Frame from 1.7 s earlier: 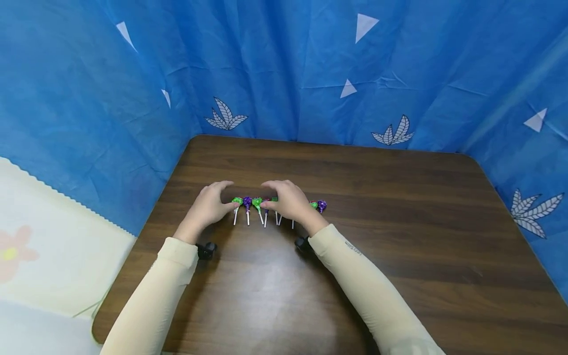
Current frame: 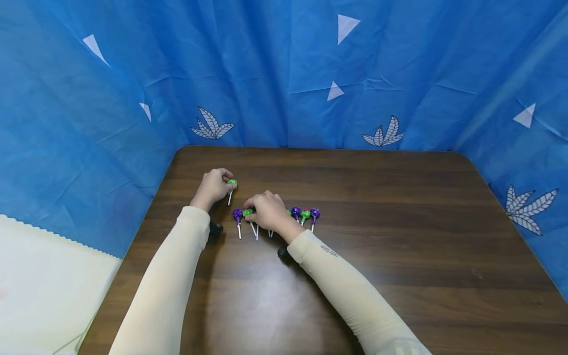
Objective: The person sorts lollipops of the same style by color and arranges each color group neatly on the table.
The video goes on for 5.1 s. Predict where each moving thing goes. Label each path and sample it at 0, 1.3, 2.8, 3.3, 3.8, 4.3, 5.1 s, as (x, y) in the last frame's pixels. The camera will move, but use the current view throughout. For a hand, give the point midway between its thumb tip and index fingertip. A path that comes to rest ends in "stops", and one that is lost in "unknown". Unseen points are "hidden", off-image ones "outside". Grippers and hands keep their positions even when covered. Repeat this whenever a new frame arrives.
green lollipop: (248, 215) (250, 185) stops
green lollipop: (265, 212) (265, 212) (265, 212) (266, 210) (266, 208) (267, 203) (281, 181)
left hand: (232, 181) (233, 183) (259, 184) (268, 206) (269, 206) (270, 199) (283, 177)
right hand: (242, 214) (246, 182) (276, 174) (278, 208) (277, 212) stops

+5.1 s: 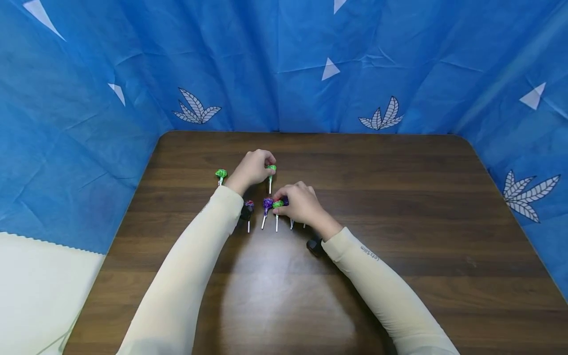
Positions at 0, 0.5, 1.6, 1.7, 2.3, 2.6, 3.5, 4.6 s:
green lollipop: (278, 207) (278, 207) (299, 170) (302, 169) (307, 175) stops
left hand: (274, 167) (274, 172) (274, 173) (273, 173) (275, 173) (275, 173) (270, 168) (230, 204)
right hand: (271, 207) (271, 207) (295, 168) (298, 167) (304, 173) (303, 173) (293, 199) (293, 204)

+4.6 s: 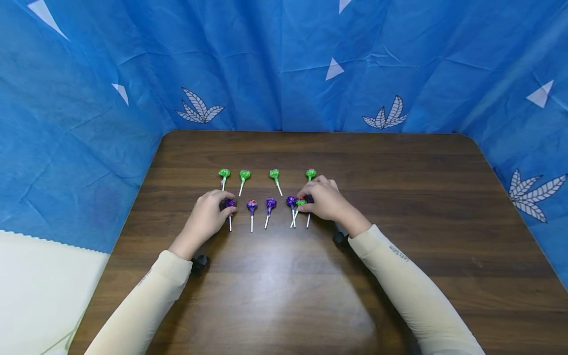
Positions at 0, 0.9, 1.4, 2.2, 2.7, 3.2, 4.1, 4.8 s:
green lollipop: (301, 205) (318, 187) (346, 175) (346, 179) (345, 179) (339, 183) stops
right hand: (296, 204) (315, 185) (345, 173) (346, 177) (346, 177) (325, 170) (246, 207) (246, 208)

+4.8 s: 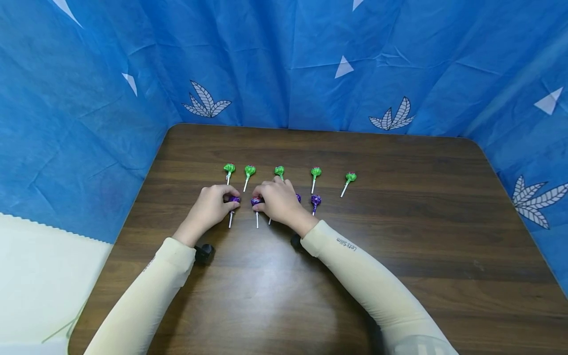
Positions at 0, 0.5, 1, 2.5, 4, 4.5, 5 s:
purple lollipop: (234, 203) (224, 215) (214, 230) (215, 231) hidden hidden hidden
purple lollipop: (257, 204) (256, 204) (257, 204) (242, 231) (252, 243) stops
purple lollipop: (270, 221) (270, 221) (270, 221) (270, 221) (270, 221) (286, 199) (296, 200)
left hand: (237, 200) (227, 214) (217, 230) (216, 230) (273, 197) (278, 201) (282, 200)
right hand: (251, 204) (251, 204) (250, 203) (236, 231) (288, 197) (292, 200) (292, 200)

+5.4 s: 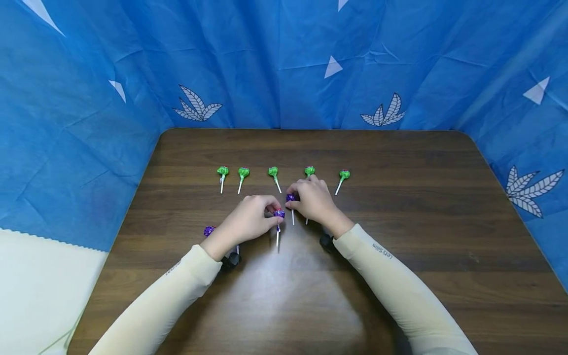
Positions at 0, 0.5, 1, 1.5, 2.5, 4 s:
purple lollipop: (280, 217) (279, 227) stops
purple lollipop: (291, 201) (291, 201) (290, 201) (300, 198) (315, 231) (315, 231)
purple lollipop: (307, 221) (307, 221) (307, 221) (307, 221) (307, 221) (317, 207)
left hand: (281, 216) (281, 227) (280, 231) (282, 231) (282, 230) (278, 224)
right hand: (285, 200) (285, 200) (284, 200) (295, 198) (310, 233) (312, 196)

